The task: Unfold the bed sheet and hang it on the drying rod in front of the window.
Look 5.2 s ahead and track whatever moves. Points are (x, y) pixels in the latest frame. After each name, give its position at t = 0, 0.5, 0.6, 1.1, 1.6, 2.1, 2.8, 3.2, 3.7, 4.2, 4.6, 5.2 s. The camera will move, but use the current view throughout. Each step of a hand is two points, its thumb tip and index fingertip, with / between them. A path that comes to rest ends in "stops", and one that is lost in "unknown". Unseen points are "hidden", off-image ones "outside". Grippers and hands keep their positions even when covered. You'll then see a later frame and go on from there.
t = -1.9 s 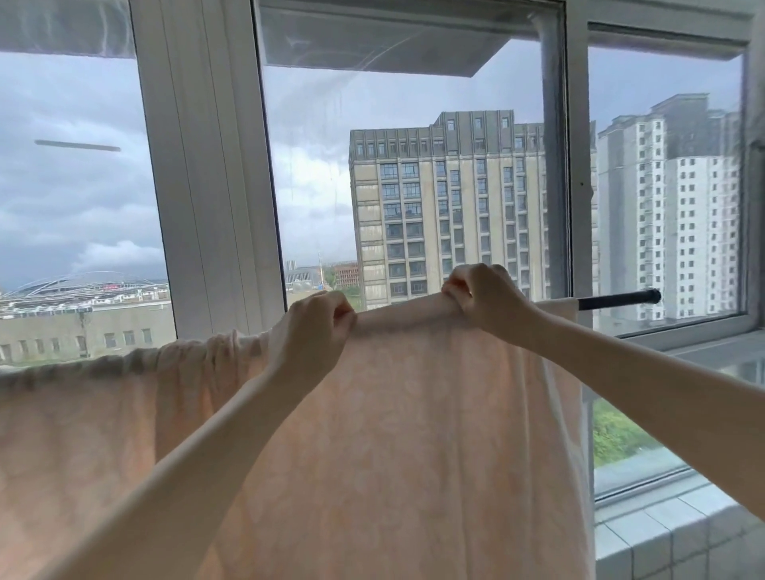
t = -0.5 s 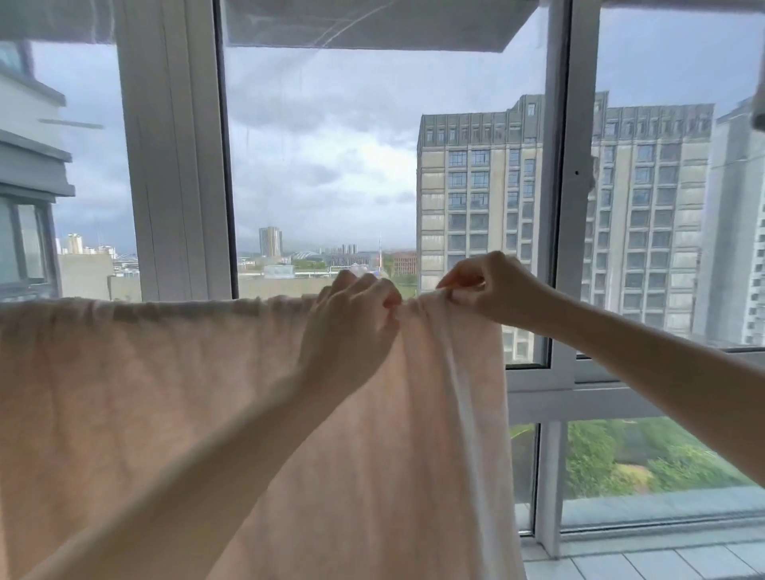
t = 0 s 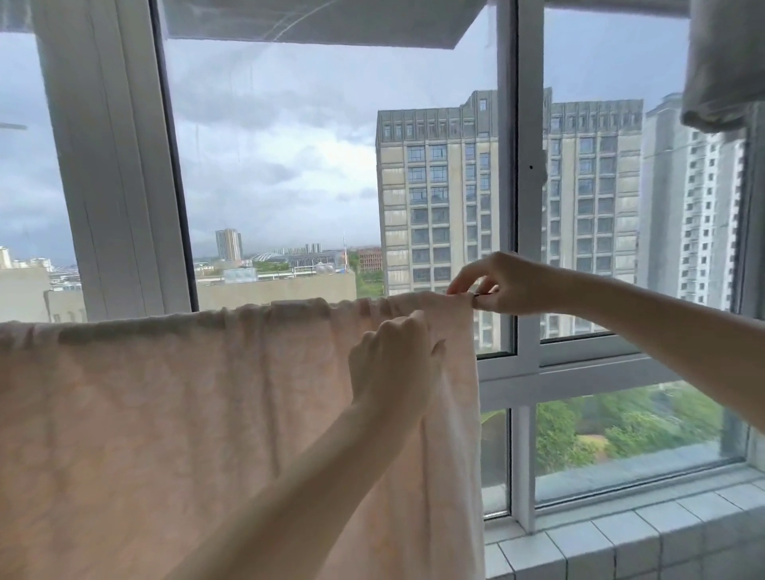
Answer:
peach bed sheet with navy trim: (239, 442) (249, 452) (257, 454) (278, 457) (320, 441) (341, 437) (311, 455) (330, 451) (350, 422) (338, 417) (319, 471) (384, 480)
left hand: (446, 329)/(427, 325) (430, 311)/(432, 315) (419, 304)/(424, 311) (435, 298)/(405, 293) (442, 283)/(437, 284) (438, 292)/(415, 320) (405, 283)/(411, 304) (385, 287)/(407, 285) (321, 242)/(350, 245) (239, 272)/(277, 275) (326, 390)/(334, 409) (485, 365)/(497, 403)
right hand: (470, 302)/(447, 298) (421, 286)/(429, 298) (424, 278)/(428, 291) (420, 291)/(429, 308) (439, 264)/(427, 274) (441, 349)/(433, 339) (437, 315)/(412, 323) (461, 284)/(466, 283) (467, 238)/(464, 237) (457, 235)/(461, 229) (455, 341)/(458, 331) (492, 305)/(510, 328)

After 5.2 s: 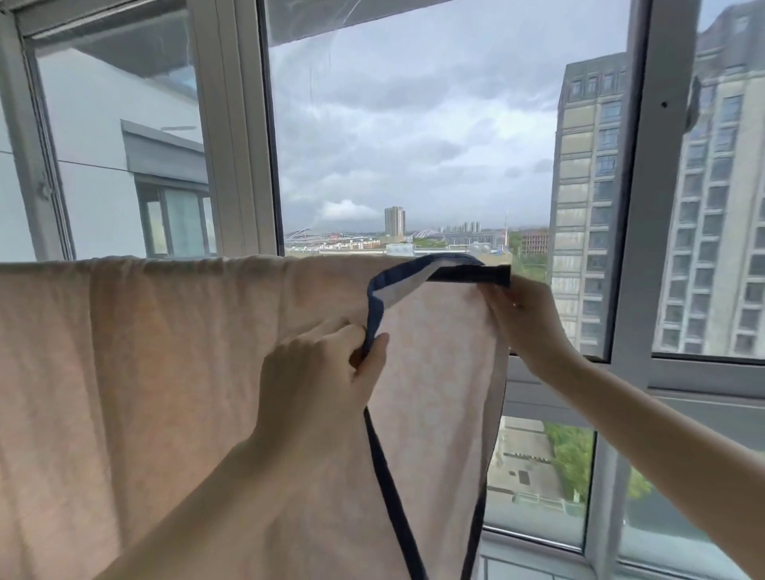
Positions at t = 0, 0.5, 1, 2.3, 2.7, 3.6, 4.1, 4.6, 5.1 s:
peach bed sheet with navy trim: (245, 413) (253, 423) (261, 439) (278, 423) (282, 417) (298, 431) (304, 435) stops
left hand: (382, 337)/(360, 374) (405, 257)/(398, 264) (425, 347)/(425, 328) (365, 550)/(359, 563) (345, 449)/(318, 439) (374, 578)/outside outside (374, 454)/(351, 465) (368, 523)/(346, 559)
right hand: (484, 282)/(493, 311) (501, 277)/(485, 289) (482, 284)/(499, 320) (407, 494)/(391, 493) (420, 498)/(400, 493) outside outside (454, 524)/(464, 549) (480, 555)/(481, 578)

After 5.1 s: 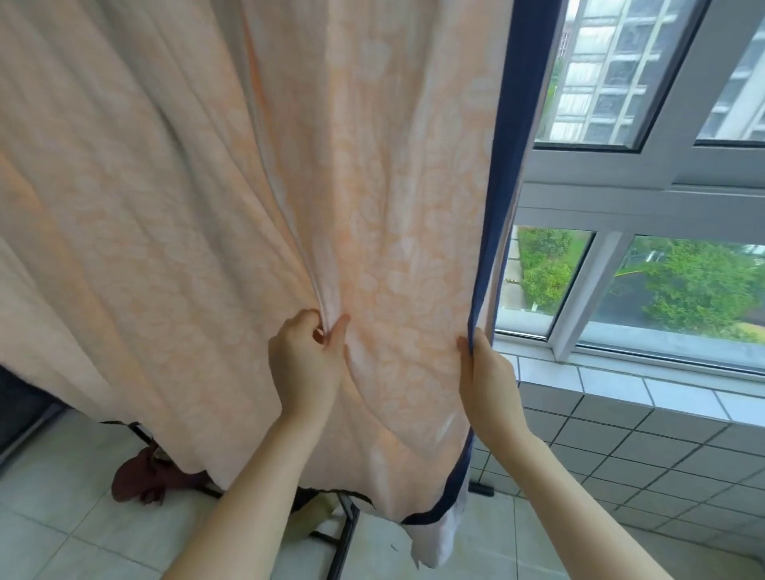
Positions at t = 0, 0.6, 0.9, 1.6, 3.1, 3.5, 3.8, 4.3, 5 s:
peach bed sheet with navy trim: (269, 233) (215, 220) (180, 224) (167, 228) (94, 191) (123, 154) (154, 139) (169, 132) (149, 119)
left hand: (349, 317)/(327, 348) (320, 314)/(312, 327) (221, 275)/(223, 275) (97, 235)/(84, 247) (124, 0)/outside outside outside outside outside
right hand: (465, 340)/(463, 358) (426, 320)/(447, 300) (350, 315)/(403, 286) (346, 288)/(363, 297) (355, 52)/(367, 38) outside outside outside outside

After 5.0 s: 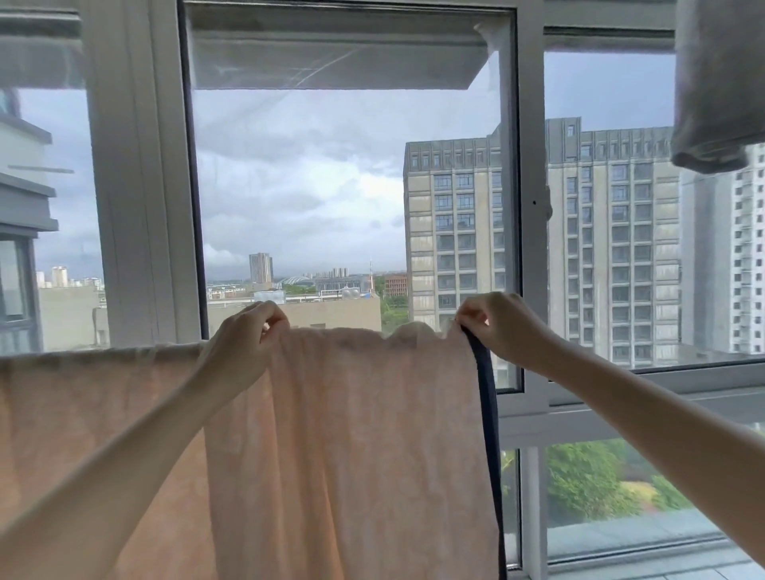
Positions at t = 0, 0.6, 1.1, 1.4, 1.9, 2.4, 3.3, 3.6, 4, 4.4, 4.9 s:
peach bed sheet with navy trim: (257, 460) (180, 476) (143, 489) (124, 503) (92, 526) (84, 526) (35, 526) outside (17, 501) outside outside
left hand: (284, 322)/(286, 332) (182, 339)/(180, 360) (150, 343)/(163, 346) (143, 347)/(151, 350) (208, 388)/(210, 392) (69, 361)/(77, 343) (0, 451)/(40, 446) outside outside outside outside
right hand: (462, 317)/(458, 322) (321, 345)/(328, 342) (348, 320)/(342, 317) (279, 339)/(283, 338) (273, 345)/(281, 347) (169, 359)/(192, 340) (178, 430)/(170, 419) (93, 373)/(99, 339) (98, 346)/(103, 351) (93, 402)/(90, 400) outside/(9, 357)

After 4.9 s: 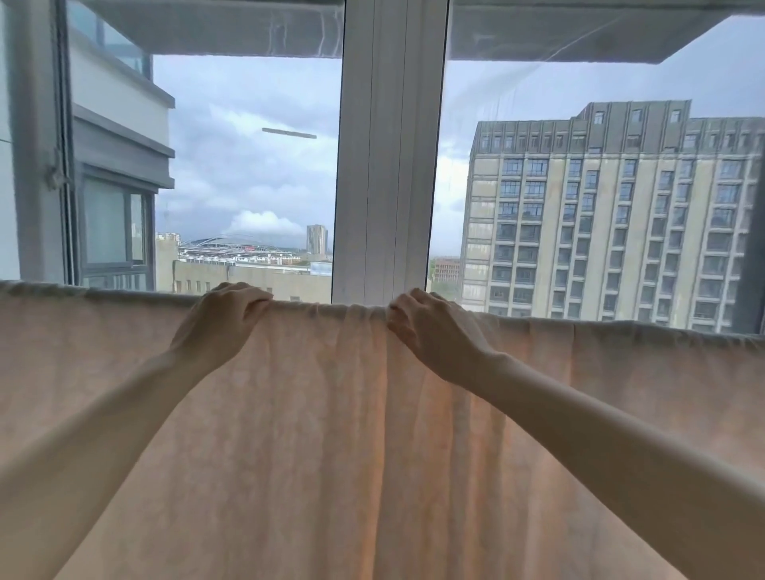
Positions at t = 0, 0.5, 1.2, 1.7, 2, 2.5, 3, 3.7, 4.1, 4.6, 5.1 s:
peach bed sheet with navy trim: (382, 440) (309, 451) (243, 434) (213, 431) (196, 423) (192, 411) (126, 411) (52, 406) (49, 400) (2, 408) (41, 405)
left hand: (263, 301)/(269, 294) (192, 291)/(199, 293) (173, 292)/(177, 296) (147, 302)/(149, 308) (146, 320)/(149, 321) (109, 296)/(121, 287) (42, 278)/(46, 287) (14, 287)/(33, 281) (4, 288)/(13, 287) outside outside
right hand: (387, 317)/(394, 310) (382, 290)/(377, 295) (323, 260)/(333, 279) (257, 301)/(263, 302) (222, 299)/(235, 306) (186, 298)/(199, 285) (184, 282)/(192, 294) (111, 292)/(130, 276) (99, 294)/(115, 289) (67, 284)/(79, 294) (29, 292)/(51, 277)

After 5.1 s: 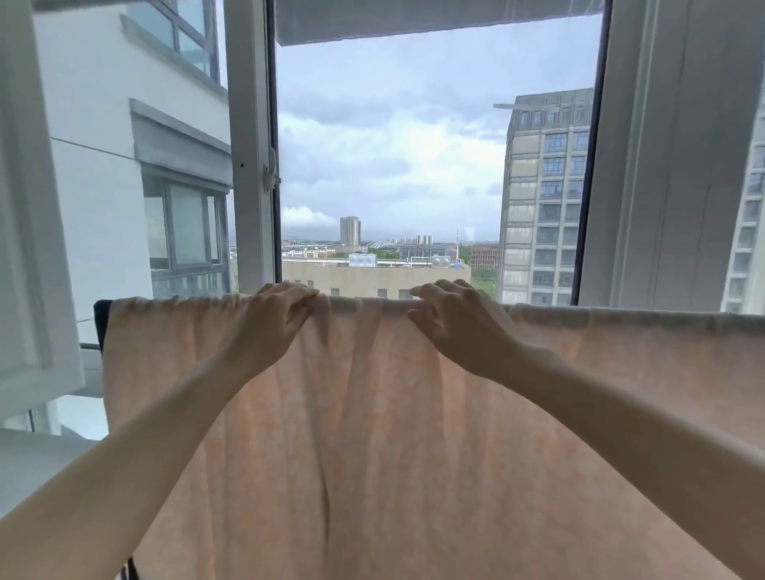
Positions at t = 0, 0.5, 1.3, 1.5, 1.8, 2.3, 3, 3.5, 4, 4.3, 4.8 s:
peach bed sheet with navy trim: (436, 442) (372, 447) (348, 439) (330, 442) (307, 433) (291, 421) (297, 410) (270, 404) (199, 405) (169, 414) (120, 435)
left hand: (309, 305)/(313, 291) (286, 276)/(290, 277) (233, 295)/(237, 299) (207, 295)/(219, 294) (136, 312)/(145, 303) (128, 311)/(120, 348) (182, 317)/(187, 315) (126, 275)/(121, 275) (32, 287)/(8, 298) outside outside
right hand: (410, 308)/(409, 289) (368, 287)/(370, 287) (458, 286)/(462, 295) (373, 286)/(378, 285) (278, 296)/(289, 288) (253, 291)/(266, 298) (218, 289)/(233, 302) (203, 286)/(221, 298) (128, 295)/(149, 301) (97, 299)/(120, 303) (78, 308)/(95, 319)

